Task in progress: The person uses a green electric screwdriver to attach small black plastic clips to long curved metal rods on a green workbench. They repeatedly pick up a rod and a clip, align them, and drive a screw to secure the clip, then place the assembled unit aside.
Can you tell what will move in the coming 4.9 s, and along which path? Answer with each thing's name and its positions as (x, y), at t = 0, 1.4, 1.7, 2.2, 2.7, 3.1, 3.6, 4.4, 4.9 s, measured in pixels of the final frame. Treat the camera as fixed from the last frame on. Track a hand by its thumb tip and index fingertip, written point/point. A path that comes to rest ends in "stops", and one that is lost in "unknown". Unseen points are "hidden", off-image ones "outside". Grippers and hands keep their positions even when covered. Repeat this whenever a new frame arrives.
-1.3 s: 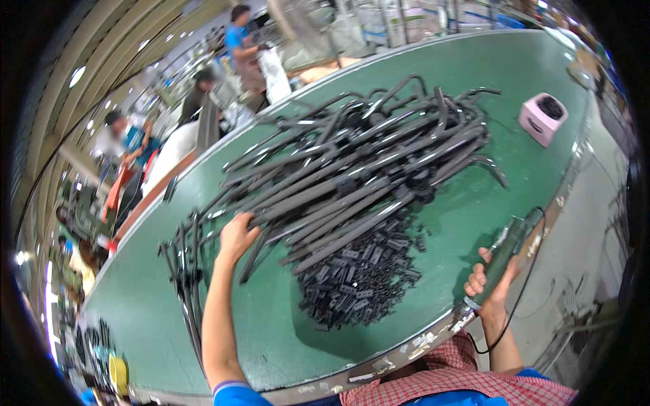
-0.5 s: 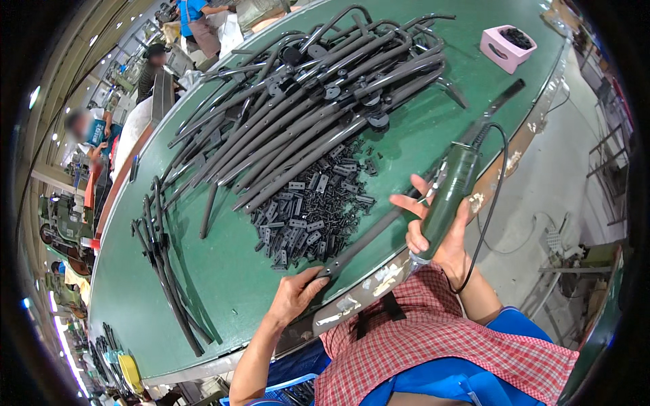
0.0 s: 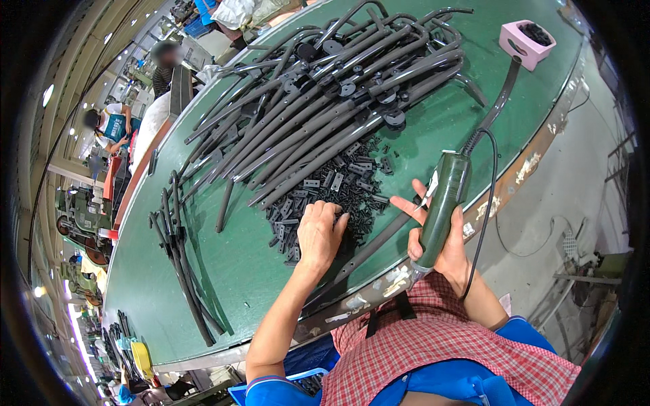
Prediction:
green electric screwdriver: (441, 211) (460, 181) (443, 197) (438, 203) (438, 196) (347, 246) (360, 189) (405, 208) (345, 223)
curved dark metal rod: (416, 209) (416, 209) (416, 209) (416, 209) (409, 207) (429, 178) (443, 168) stops
small black plastic clip: hidden hidden hidden (320, 217) (341, 257) (347, 252) (345, 254) hidden hidden
left hand: (345, 218)/(338, 208) (350, 232)/(356, 216) (330, 196)/(338, 179) (330, 220)/(324, 205) (346, 263)/(339, 251) (349, 263)/(342, 252) (349, 262)/(341, 251) (332, 223)/(328, 224) (309, 235)/(320, 227)
right hand: (462, 199)/(420, 188) (499, 170)/(447, 141) (468, 183)/(425, 170) (463, 186)/(421, 174) (470, 182)/(416, 165) (342, 293)/(314, 195) (394, 187)/(315, 179) (422, 196)/(379, 197) (384, 259)/(314, 163)

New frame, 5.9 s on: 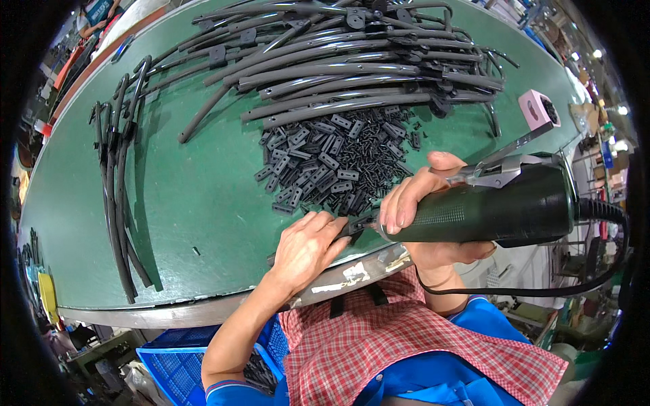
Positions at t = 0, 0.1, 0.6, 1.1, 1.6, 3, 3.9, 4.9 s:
green electric screwdriver: (477, 208) (468, 206) (457, 157) (484, 197) (484, 194) (478, 194) (473, 205) (528, 194)
curved dark metal rod: (475, 168) (477, 163) (380, 216) (125, 105) (139, 107) hidden hidden hidden
curved dark metal rod: (355, 18) (355, 18) (355, 18) (355, 18) (355, 18) (370, 18) (458, 188) (505, 172)
bunch of curved dark metal rods: (114, 142) (114, 142) (114, 142) (114, 142) (113, 144) (88, 178) stops
left hand: (346, 242)/(343, 222) (346, 242)/(345, 222) (347, 241)/(348, 220) (147, 201)/(131, 191) (144, 139)/(127, 128) (262, 26)/(254, 15) (364, 232)/(367, 211) (404, 186)/(407, 187)
right hand: (497, 259)/(423, 140) (487, 262)/(410, 150) (490, 178)/(406, 138) (502, 191)/(484, 171) (501, 191)/(483, 170) (495, 191)/(475, 174) (497, 205)/(449, 171) (554, 218)/(515, 147)

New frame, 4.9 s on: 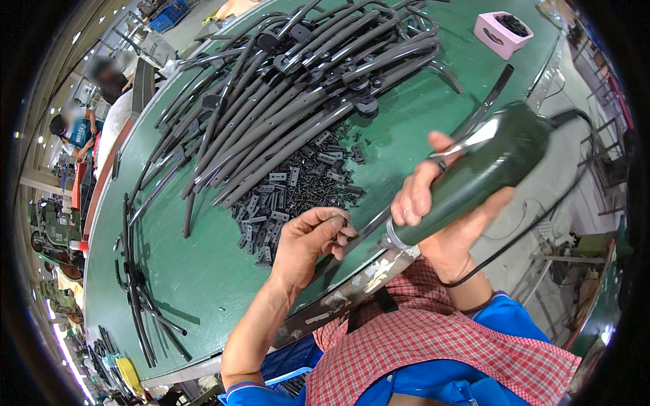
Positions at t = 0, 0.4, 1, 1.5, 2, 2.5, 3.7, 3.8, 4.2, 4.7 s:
green electric screwdriver: (467, 181) (482, 198) (477, 185) (430, 191) (433, 190) (406, 200) (396, 207) (395, 207) (414, 184) (365, 228)
curved dark metal rod: (439, 160) (439, 160) (439, 160) (439, 160) (439, 160) (359, 226) (426, 173) stops
small black plastic clip: hidden hidden hidden hidden (309, 250) (316, 253) (315, 264) stops
small black screw: (344, 223) (349, 229) (361, 238) hidden hidden hidden hidden hidden hidden hidden
left hand: (338, 219)/(346, 216) (339, 224)/(347, 217) (330, 220)/(338, 214) (323, 177)/(313, 167) (312, 258)/(306, 247) (329, 257)/(321, 248) (316, 199)/(310, 191) (316, 201)/(310, 196) (305, 230)/(310, 224) (300, 233)/(312, 227)
right hand: (524, 193)/(428, 127) (541, 240)/(468, 118) (524, 194)/(466, 131) (462, 174)/(412, 157) (464, 173)/(414, 158) (453, 238)/(359, 142) (410, 186)/(369, 188) (410, 186)/(369, 188) (473, 192)/(372, 140) (428, 285)/(331, 160)

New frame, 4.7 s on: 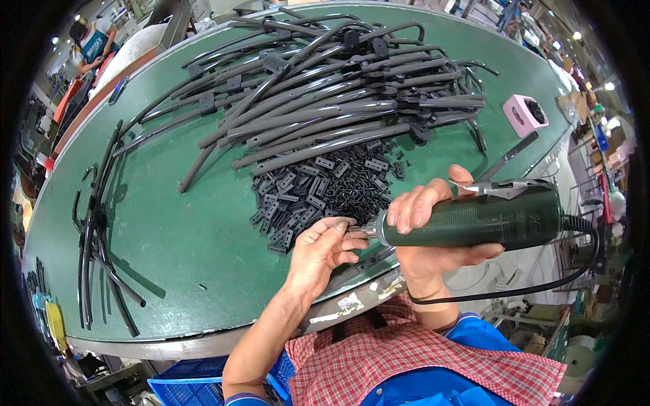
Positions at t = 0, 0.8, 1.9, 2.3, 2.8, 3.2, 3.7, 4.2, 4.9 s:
green electric screwdriver: (469, 218) (472, 243) (483, 224) (468, 219) (453, 212) (460, 217) (453, 232) (438, 228) (424, 215)
curved dark metal rod: (475, 183) (461, 199) (316, 132) (110, 191) (113, 193) (115, 195) stops
curved dark metal rod: (276, 66) (276, 66) (276, 66) (276, 66) (255, 47) (315, 73) (393, 241) (391, 208) (391, 208)
small black plastic clip: (367, 264) (364, 267) (253, 253) hidden hidden hidden hidden hidden hidden
left hand: (341, 223)/(350, 222) (359, 278)/(356, 262) (248, 263)/(248, 245) (128, 259)/(117, 255) (169, 130)/(165, 120) (219, 205)/(217, 187) (323, 286)/(322, 269) (349, 192)/(347, 187) (347, 227)/(350, 215)
right hand: (504, 267)/(457, 159) (511, 274)/(438, 193) (508, 222)/(470, 204) (486, 212)/(457, 200) (473, 206)/(436, 197) (479, 212)/(442, 203) (481, 228)/(427, 199) (459, 226)/(414, 201) (441, 204)/(406, 209)

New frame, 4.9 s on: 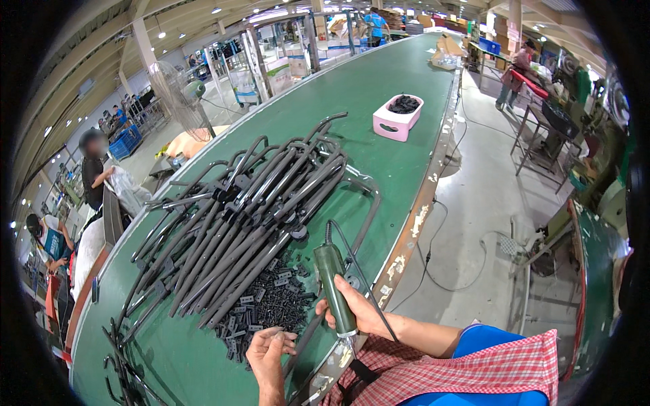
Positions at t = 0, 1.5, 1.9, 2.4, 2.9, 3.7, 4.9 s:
green electric screwdriver: (335, 290) (377, 265) (374, 272) (351, 287) (347, 299) stops
curved dark metal rod: (352, 281) (352, 281) (352, 271) (350, 275) (333, 292) (333, 292) (324, 300)
small black plastic clip: hidden hidden hidden hidden hidden (284, 311) (294, 349)
small black screw: (281, 332) hidden hidden hidden (339, 379) (341, 375) (342, 374)
left hand: (279, 334)/(278, 325) (322, 351)/(331, 335) (284, 374)/(274, 367) (296, 367)/(286, 356) (266, 356)/(263, 351) (276, 306)/(290, 308) (302, 354)/(292, 344)
right hand: (339, 276)/(322, 294) (409, 250)/(356, 249) (395, 250)/(355, 257) (367, 264)/(327, 280) (363, 275)/(321, 289) stops

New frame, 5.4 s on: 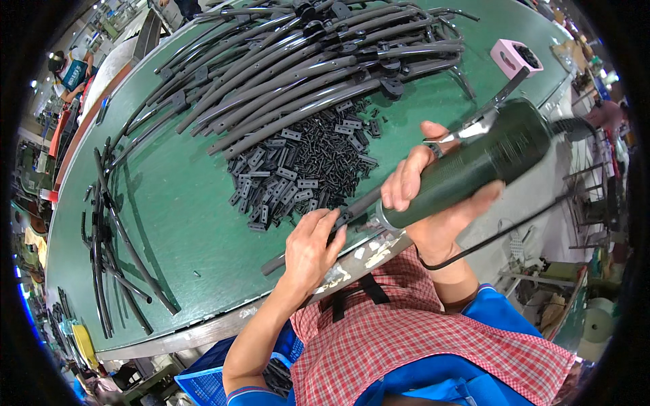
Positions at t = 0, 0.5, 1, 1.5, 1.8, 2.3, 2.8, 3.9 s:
green electric screwdriver: (465, 171) (414, 199) (421, 160) (403, 177) (411, 172) (473, 185) (473, 181) (377, 183)
curved dark metal rod: (432, 157) (443, 136) (444, 148) (444, 148) (444, 148) (444, 148) (444, 148) (336, 234)
left hand: (341, 229)/(336, 212) (345, 232)/(339, 215) (339, 223)/(331, 201) (315, 161)/(311, 158) (324, 173)/(320, 179) (324, 205)/(334, 197) (332, 213)/(341, 203) (340, 241)/(336, 224)
right hand: (512, 192)/(423, 115) (372, 237)/(324, 178) (451, 143)/(389, 135) (423, 161)/(378, 160) (435, 156)/(383, 159) (518, 226)/(444, 114) (526, 213)/(455, 110) (394, 198)/(298, 191)

